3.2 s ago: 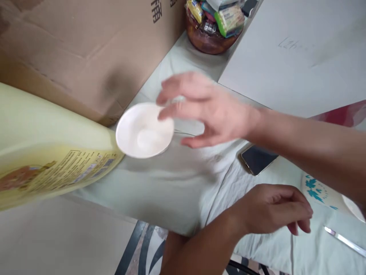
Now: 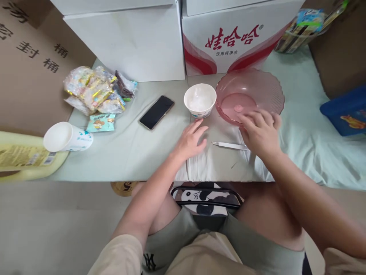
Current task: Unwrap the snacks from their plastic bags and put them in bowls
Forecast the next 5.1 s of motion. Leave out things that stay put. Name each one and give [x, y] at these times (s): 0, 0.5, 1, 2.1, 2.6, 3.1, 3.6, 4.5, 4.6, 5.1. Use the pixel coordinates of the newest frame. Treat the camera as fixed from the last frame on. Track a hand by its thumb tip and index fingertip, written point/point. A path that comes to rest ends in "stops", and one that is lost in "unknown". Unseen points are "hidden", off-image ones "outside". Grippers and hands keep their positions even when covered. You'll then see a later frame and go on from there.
mint green snack packet: [101, 122] [102, 121] hidden [181, 136] [198, 150] [199, 142] [196, 146] [197, 156] [199, 154] [203, 155]
clear plastic wrap: hidden hidden hidden [180, 135] [187, 142] [198, 141] [199, 141] [197, 165] [198, 165] [189, 159]
left hand: [203, 139]/[207, 129] [123, 117]/[103, 125] unknown
right hand: [241, 128]/[238, 121] [215, 155]/[210, 151] [222, 148]/[217, 142] [228, 141]/[224, 136] [211, 151]/[207, 150] [224, 150]/[219, 142] [215, 157]/[212, 156] [214, 158]/[217, 162] [218, 152]/[222, 157] [196, 171]/[202, 147]

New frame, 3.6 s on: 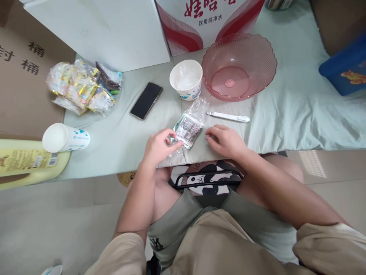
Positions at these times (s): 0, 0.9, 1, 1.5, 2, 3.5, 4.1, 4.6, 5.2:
mint green snack packet: [188, 129] [189, 138] [191, 136] [195, 136] [198, 130] [232, 78] stops
clear plastic wrap: [190, 124] [191, 147] [191, 147] [180, 141] [171, 137] [189, 137] [192, 155] [199, 145] [186, 137]
left hand: [180, 142]/[177, 140] [186, 147]/[184, 136] [183, 142]/[183, 137] [169, 122]/[169, 127] [151, 119]/[148, 125] [163, 110]/[159, 117] [174, 119]/[169, 122] [168, 127]/[179, 121] [151, 109]/[149, 116]
right hand: [208, 137]/[206, 137] [206, 137]/[210, 142] [210, 131]/[215, 136] [190, 152]/[193, 128] [198, 134]/[198, 133] [206, 130]/[209, 109] [206, 136]/[208, 113] [224, 105]/[228, 113] [220, 118]/[228, 100]

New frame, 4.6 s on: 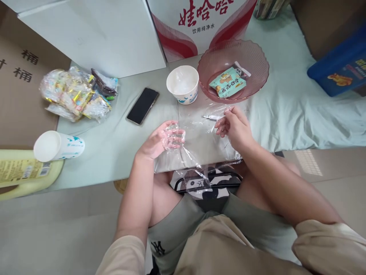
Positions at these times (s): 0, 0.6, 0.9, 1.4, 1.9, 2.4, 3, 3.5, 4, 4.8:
clear plastic wrap: [197, 149] [184, 141] [190, 139] [186, 136] [189, 141] [185, 139] [186, 134] [181, 134] [183, 146] [198, 141]
left hand: [166, 131]/[177, 125] [149, 114]/[146, 121] [158, 125]/[152, 116] [158, 133]/[150, 124] [158, 132]/[151, 133] [154, 115]/[151, 125] [156, 124]/[153, 126] [147, 121]/[146, 125] [163, 127]/[159, 129] [162, 119]/[163, 116]
right hand: [220, 108]/[225, 115] [217, 121]/[224, 103] [220, 121]/[232, 95] [216, 130]/[214, 125] [222, 120]/[224, 122] [212, 127]/[221, 124] [219, 130]/[218, 120] [216, 135]/[210, 134] [198, 144]/[193, 123] [200, 135]/[205, 134]

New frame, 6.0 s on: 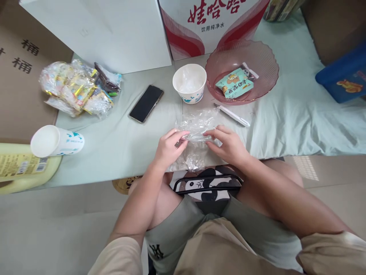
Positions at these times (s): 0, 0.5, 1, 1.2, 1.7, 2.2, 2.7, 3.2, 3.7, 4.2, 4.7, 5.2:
clear plastic wrap: [196, 137] [198, 150] [196, 140] [190, 137] [195, 135] [195, 142] [195, 134] [198, 137] [191, 138] [185, 68] [188, 77] [191, 84]
left hand: [186, 141]/[190, 136] [193, 146]/[186, 140] [189, 137]/[188, 131] [188, 133]/[185, 129] [186, 135]/[183, 128] [179, 136]/[179, 134] [185, 138]/[183, 128] [202, 144]/[199, 129] [195, 139]/[186, 131] [181, 80]/[182, 73] [188, 96]/[193, 92] [129, 54]/[131, 58]
right hand: [207, 142]/[201, 136] [212, 134]/[210, 129] [210, 129]/[209, 117] [202, 135]/[205, 130] [204, 132]/[203, 132] [212, 132]/[206, 135] [206, 136]/[209, 122] [200, 142]/[199, 142] [199, 139]/[200, 138] [199, 135]/[197, 140] [199, 135]/[197, 141] [202, 135]/[201, 139]

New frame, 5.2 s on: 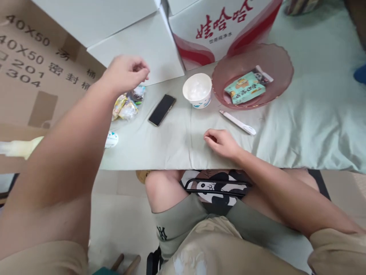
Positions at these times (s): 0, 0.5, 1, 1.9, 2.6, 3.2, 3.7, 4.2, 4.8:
plastic-wrapped yellow snack bars: hidden [126, 109] [125, 105] [198, 131] [178, 119] [189, 120] [188, 119] [173, 115] [194, 132]
white utility knife: [238, 122] [238, 122] [238, 122] [238, 122] [232, 119] [197, 128] [193, 129] [198, 134] [208, 124]
left hand: [146, 75]/[148, 76] [138, 118]/[131, 105] [134, 109]/[123, 106] [203, 138]/[195, 119] [179, 123]/[173, 115] [197, 130]/[184, 114] [196, 130]/[185, 114] [177, 122]/[163, 108] [180, 122]/[180, 118]
right hand: [205, 139]/[205, 142] [205, 142]/[207, 145] [205, 143]/[206, 145] [202, 131]/[208, 131] [232, 127]/[237, 121] [200, 135]/[203, 139] [201, 136]/[203, 140] [210, 139]/[208, 142] [216, 132]/[214, 122]

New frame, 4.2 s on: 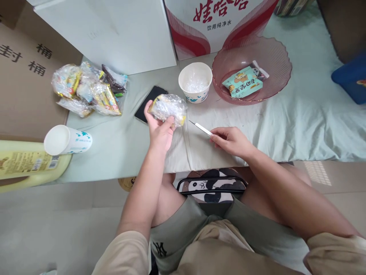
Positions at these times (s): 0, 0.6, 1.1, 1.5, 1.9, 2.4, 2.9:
plastic-wrapped yellow snack bars: [169, 109] [194, 129] [197, 129] [198, 130] [199, 131] [198, 130] [199, 134]
white utility knife: [204, 130] [217, 119] [220, 117] stops
left hand: [176, 117]/[156, 100] [180, 117]/[177, 114] [170, 121]/[167, 115] [176, 126]/[176, 125] [166, 122]/[164, 129] [186, 131]/[182, 129] [183, 117]/[179, 125]
right hand: [211, 137]/[208, 140] [216, 129]/[213, 118] [224, 126]/[221, 125] [216, 132]/[214, 121] [212, 148]/[208, 148] [204, 139]/[204, 121] [203, 142]/[198, 121]

